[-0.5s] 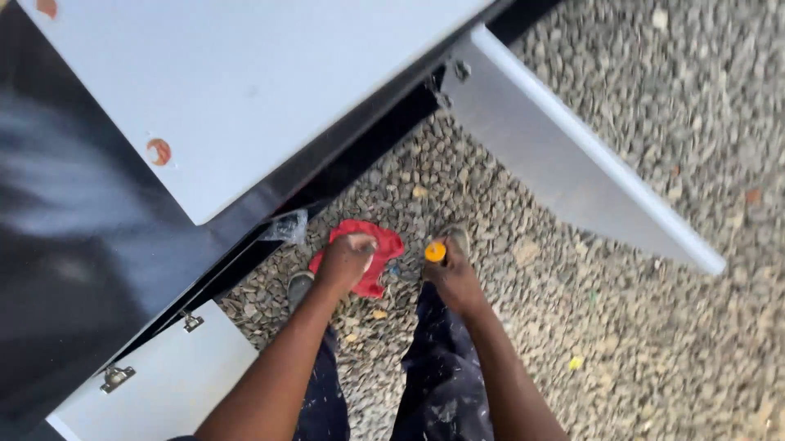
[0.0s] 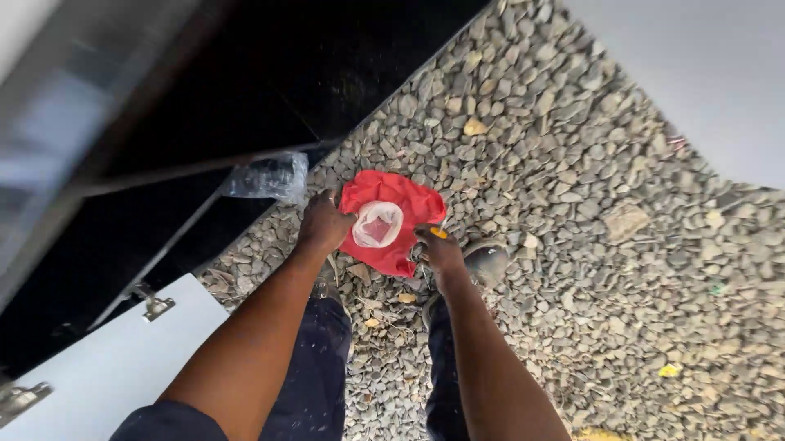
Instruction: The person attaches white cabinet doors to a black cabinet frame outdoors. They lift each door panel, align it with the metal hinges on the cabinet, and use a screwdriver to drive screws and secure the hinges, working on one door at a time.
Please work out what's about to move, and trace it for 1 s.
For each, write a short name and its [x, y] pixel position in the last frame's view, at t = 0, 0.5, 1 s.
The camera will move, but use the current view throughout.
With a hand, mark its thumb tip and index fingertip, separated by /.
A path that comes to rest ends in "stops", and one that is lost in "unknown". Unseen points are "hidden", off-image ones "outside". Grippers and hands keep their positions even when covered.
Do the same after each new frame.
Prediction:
red bag holding a small plastic bag of screws: [388, 223] [393, 217] [466, 182]
orange-handled screwdriver: [438, 233] [433, 220] [494, 198]
left hand: [361, 220]/[340, 198] [369, 222]/[361, 215] [419, 185]/[413, 174]
right hand: [418, 234]/[416, 228] [415, 220]/[425, 214] [479, 192]/[489, 180]

